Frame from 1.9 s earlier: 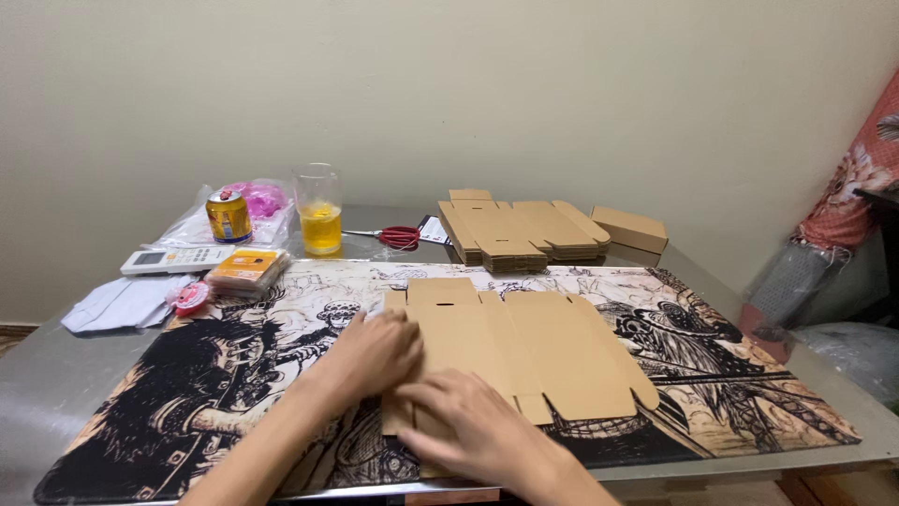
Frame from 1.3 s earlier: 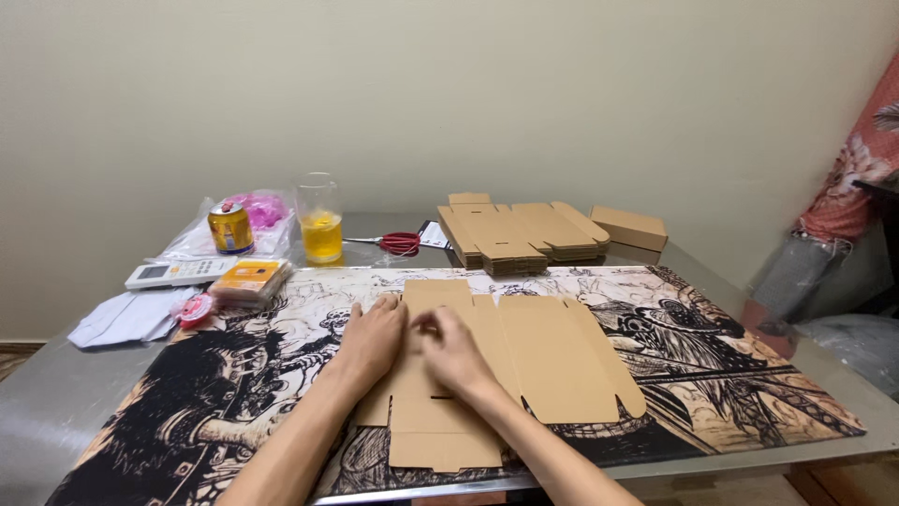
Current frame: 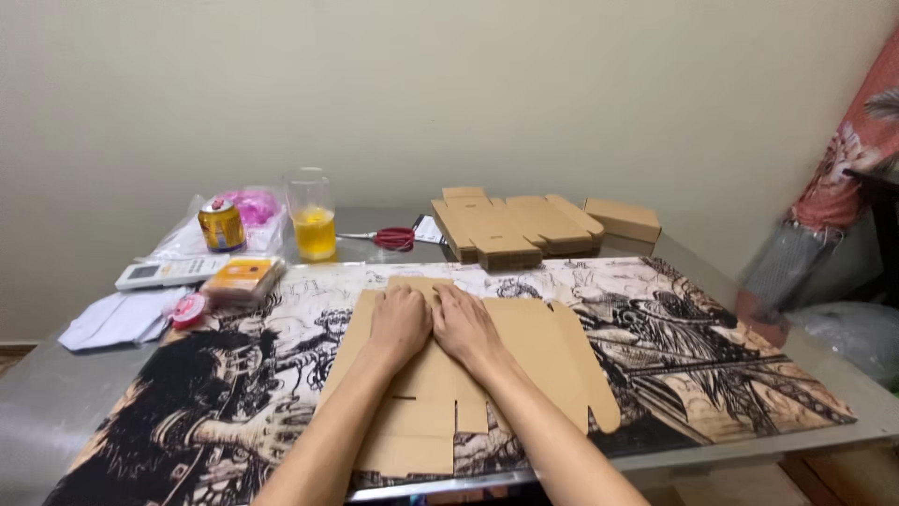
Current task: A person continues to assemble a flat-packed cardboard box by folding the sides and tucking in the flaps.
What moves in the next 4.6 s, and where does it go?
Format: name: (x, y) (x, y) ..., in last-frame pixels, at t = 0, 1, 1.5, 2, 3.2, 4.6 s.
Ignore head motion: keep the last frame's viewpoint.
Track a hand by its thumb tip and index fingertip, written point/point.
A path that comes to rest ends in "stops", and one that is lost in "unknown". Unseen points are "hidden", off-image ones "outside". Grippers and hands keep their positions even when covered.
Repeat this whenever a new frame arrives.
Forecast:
left hand: (426, 304)/(417, 311) (442, 306)/(435, 293) (441, 308)/(440, 296) (442, 311)/(440, 296) (442, 310)/(440, 296) (464, 321)/(458, 301)
right hand: (439, 303)/(432, 290) (463, 304)/(457, 303) (469, 298)/(461, 298) (463, 297)/(455, 297) (464, 299)/(454, 299) (471, 317)/(463, 300)

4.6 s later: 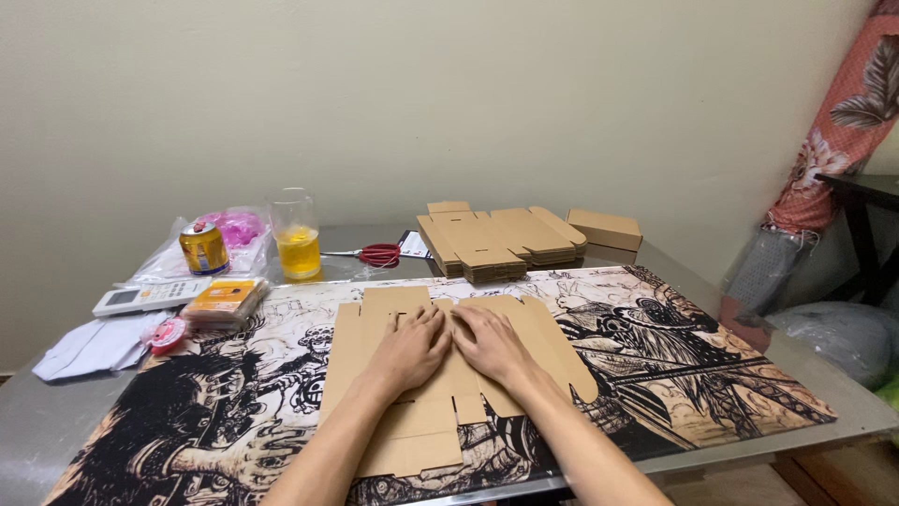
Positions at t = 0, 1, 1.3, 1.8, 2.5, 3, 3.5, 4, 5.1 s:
left hand: (450, 333)/(445, 314) (452, 331)/(446, 314) (451, 331)/(446, 314) (452, 332)/(446, 315) (452, 332)/(447, 314) (453, 332)/(446, 315) (469, 343)/(459, 315) (497, 359)/(481, 329) (483, 348)/(473, 322)
right hand: (457, 329)/(449, 313) (486, 322)/(476, 309) (501, 322)/(481, 309) (513, 319)/(500, 307) (531, 321)/(525, 307) (528, 319)/(518, 311) (528, 318)/(519, 310) (526, 308)/(518, 307) (537, 301)/(522, 321)

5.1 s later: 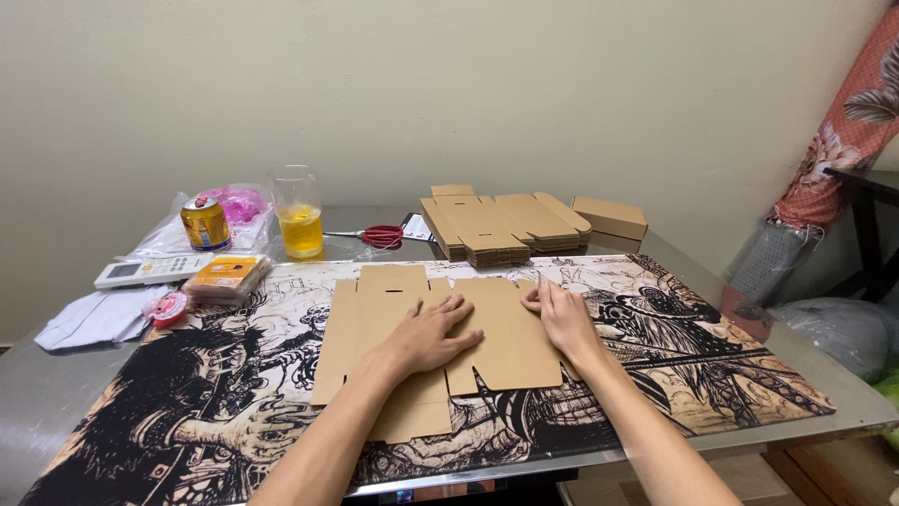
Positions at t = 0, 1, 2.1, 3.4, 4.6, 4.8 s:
flat brown cardboard box blank: (449, 339) (432, 329) stops
left hand: (485, 330)/(475, 305) (460, 327)/(460, 308) (498, 346)/(482, 314) (495, 344)/(479, 313) (495, 346)/(470, 332) (495, 346)/(471, 333)
right hand: (540, 285)/(524, 305) (518, 294)/(513, 310) (523, 315)/(530, 342) (540, 322)/(547, 347) (542, 333)/(545, 368) (525, 342)/(528, 370)

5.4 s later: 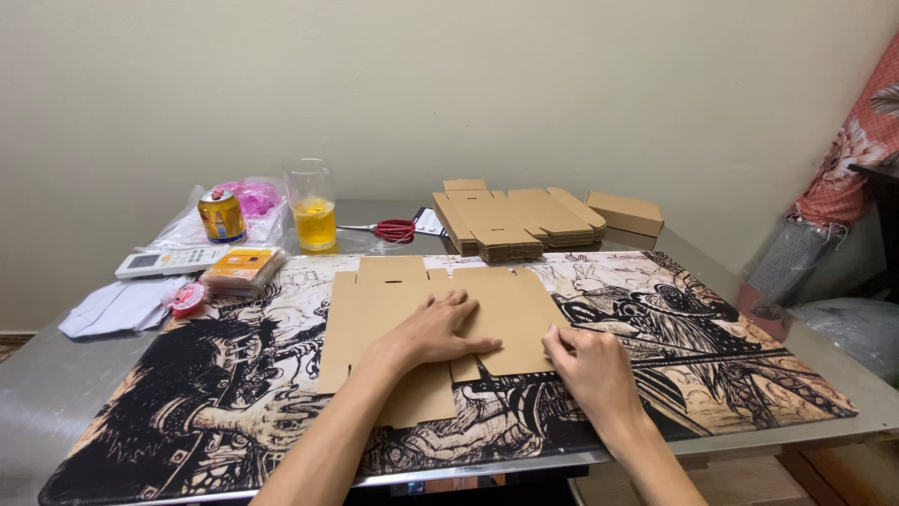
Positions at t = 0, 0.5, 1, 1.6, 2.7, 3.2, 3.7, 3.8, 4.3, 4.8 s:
flat brown cardboard box blank: (451, 326) (467, 328) (486, 332) (492, 332) (517, 335) (534, 339) (533, 339) (531, 339) (490, 349) (482, 351)
left hand: (501, 345)/(474, 321) (516, 351)/(489, 325) (478, 319)/(459, 297) (483, 320)/(472, 299) (481, 311)/(473, 301) (458, 313)/(446, 295) (452, 314)/(440, 293) (451, 315)/(438, 293) (451, 361)/(426, 314) (424, 380)/(378, 327)
right hand: (550, 336)/(547, 351) (536, 343)/(537, 371) (537, 340)/(547, 369) (498, 324)/(481, 304) (506, 338)/(510, 309) (481, 317)/(493, 295) (492, 332)/(499, 311) (525, 335)/(533, 314) (488, 348)/(496, 316) (573, 363)/(575, 328)

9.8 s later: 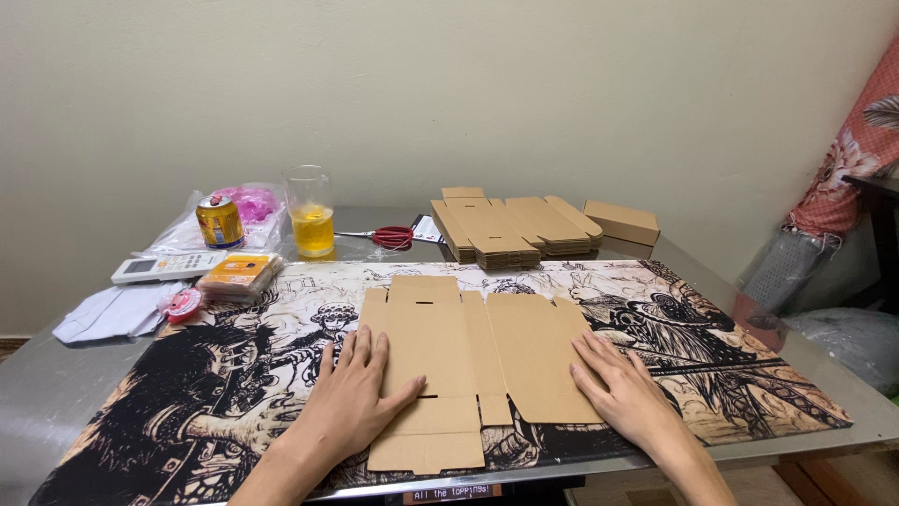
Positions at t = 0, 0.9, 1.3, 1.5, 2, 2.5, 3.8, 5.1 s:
flat brown cardboard box blank: (482, 357) (482, 357) (481, 356) (463, 342) stops
left hand: (421, 382)/(383, 336) (420, 383)/(384, 337) (419, 381)/(382, 336) (406, 363)/(362, 331) (429, 384)/(395, 352) (430, 388)/(405, 341) stops
right hand: (573, 370)/(574, 339) (575, 370)/(575, 343) (576, 370)/(577, 342) (593, 364)/(594, 348) (584, 368)/(582, 355) (579, 370)/(574, 363) (575, 374)/(570, 354) (489, 420)/(470, 380)

